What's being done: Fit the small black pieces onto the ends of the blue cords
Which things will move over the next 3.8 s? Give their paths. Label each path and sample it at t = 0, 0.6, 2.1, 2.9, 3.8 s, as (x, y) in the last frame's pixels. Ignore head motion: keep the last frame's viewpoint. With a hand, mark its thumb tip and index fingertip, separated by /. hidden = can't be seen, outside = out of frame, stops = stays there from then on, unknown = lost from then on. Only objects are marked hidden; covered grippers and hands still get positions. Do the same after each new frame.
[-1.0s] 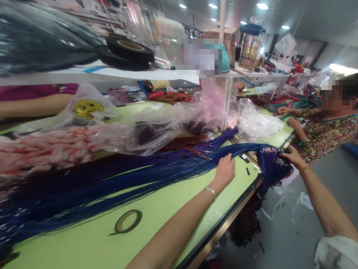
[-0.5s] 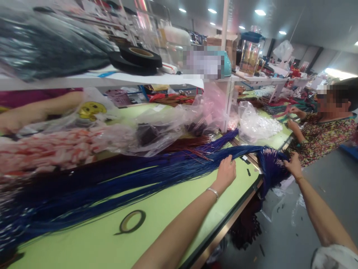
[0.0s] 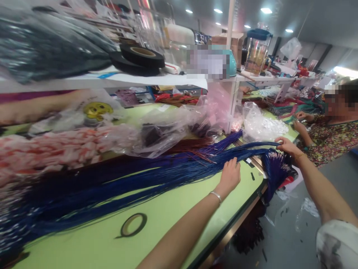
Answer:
dark blue cord bundle: (171, 180) (179, 177) (189, 191) (183, 234) (189, 225)
left hand: (238, 169)/(239, 165) (240, 171)/(242, 164) (174, 221)/(182, 205) (173, 232)/(176, 226) (160, 233)/(164, 228)
right hand: (277, 149)/(275, 142) (252, 141)/(251, 130) (205, 198)/(201, 198) (190, 250)/(187, 244) (176, 152)/(184, 151)

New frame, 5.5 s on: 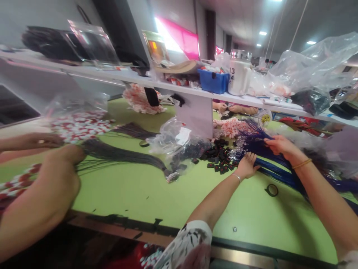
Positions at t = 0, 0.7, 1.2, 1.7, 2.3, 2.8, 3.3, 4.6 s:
dark blue cord bundle: (294, 182) (290, 190) (292, 190) (278, 215) (288, 218) (277, 221) (274, 219) (274, 219)
purple-blue cord bundle: (319, 178) (319, 178) (319, 178) (319, 178) (319, 178) (319, 178) (319, 178) (285, 149)
left hand: (259, 167)/(256, 156) (253, 162)/(257, 157) (266, 173)/(262, 155) (219, 177)/(219, 183) (236, 237)/(233, 220) (239, 213)/(245, 201) (238, 210)/(243, 203) (272, 184)/(274, 171)
right hand: (260, 142)/(265, 147) (266, 149)/(270, 154) (271, 156)/(273, 161) (248, 213)/(249, 206) (268, 213)/(267, 212) (272, 231)/(274, 216) (294, 165)/(290, 163) (273, 154)/(274, 152)

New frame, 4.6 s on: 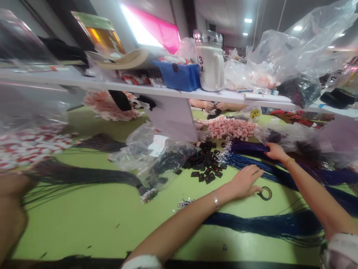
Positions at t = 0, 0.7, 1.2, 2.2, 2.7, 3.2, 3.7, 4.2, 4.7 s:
purple-blue cord bundle: (275, 153) (286, 139) (286, 161) (285, 191) (294, 186) (269, 196) (271, 194) (267, 204) (264, 198)
left hand: (264, 190)/(267, 174) (255, 158)/(252, 154) (266, 140)/(271, 152) (254, 192)/(257, 205) (255, 185)/(256, 202) (220, 181)/(229, 192) (234, 213)/(236, 208) (231, 211)/(247, 199) (245, 215)/(246, 194)
right hand: (266, 152)/(267, 149) (277, 134)/(277, 139) (278, 166)/(277, 162) (325, 184)/(323, 182) (350, 174)/(349, 171) (319, 194)/(317, 189) (320, 204)/(312, 193) (272, 209)/(270, 197) (265, 184)/(262, 183)

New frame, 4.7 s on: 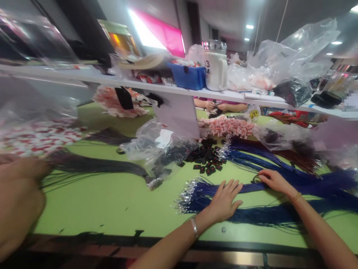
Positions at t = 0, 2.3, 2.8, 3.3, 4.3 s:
brown cord bundle: (294, 158) (276, 169) (266, 155) (263, 142) (259, 175)
left hand: (241, 202)/(243, 185) (248, 173)/(247, 172) (225, 155)/(228, 157) (214, 145)/(215, 148) (206, 175)/(206, 173)
right hand: (260, 176)/(257, 175) (250, 179)/(244, 168) (300, 161)/(300, 158) (301, 152)/(300, 151) (309, 185)/(310, 185)

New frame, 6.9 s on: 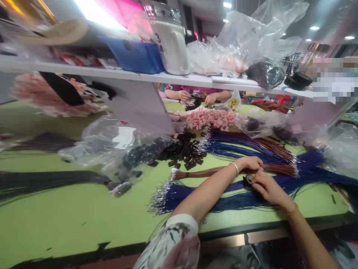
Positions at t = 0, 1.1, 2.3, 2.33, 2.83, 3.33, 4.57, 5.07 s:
black tape roll: (249, 180) hidden (312, 188) (312, 188) (297, 196) (279, 204) (340, 219) (346, 229)
left hand: (261, 170)/(259, 171) (281, 171)/(284, 162) (299, 184)/(294, 183) (298, 185)/(293, 182) (280, 195)/(284, 190) (262, 189)/(261, 190) unknown
right hand: (254, 183)/(253, 187) (287, 181)/(284, 172) (306, 183)/(305, 180) (306, 183)/(305, 180) (281, 179)/(280, 181) (271, 183)/(270, 185) (322, 206)/(324, 212) (323, 211)/(322, 216)

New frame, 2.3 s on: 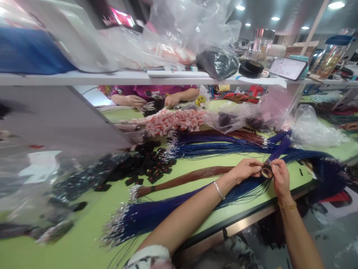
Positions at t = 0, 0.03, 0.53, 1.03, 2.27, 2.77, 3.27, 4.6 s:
brown cord bundle: (201, 174) (201, 174) (202, 175) (202, 175) hidden (201, 173) (196, 174) (189, 178)
black tape roll: (267, 172) (266, 172) (253, 180) (242, 190) (288, 194) (288, 198) (271, 178) (261, 167)
left hand: (265, 169)/(264, 168) (264, 170)/(263, 168) (247, 184)/(251, 179) (231, 183)/(232, 184) unknown
right hand: (273, 166)/(273, 163) (273, 166)/(273, 164) (251, 168)/(251, 170) (241, 175)/(240, 177) (289, 183)/(291, 187) (290, 187)/(290, 191) (271, 168)/(270, 171) (259, 165)/(260, 164)

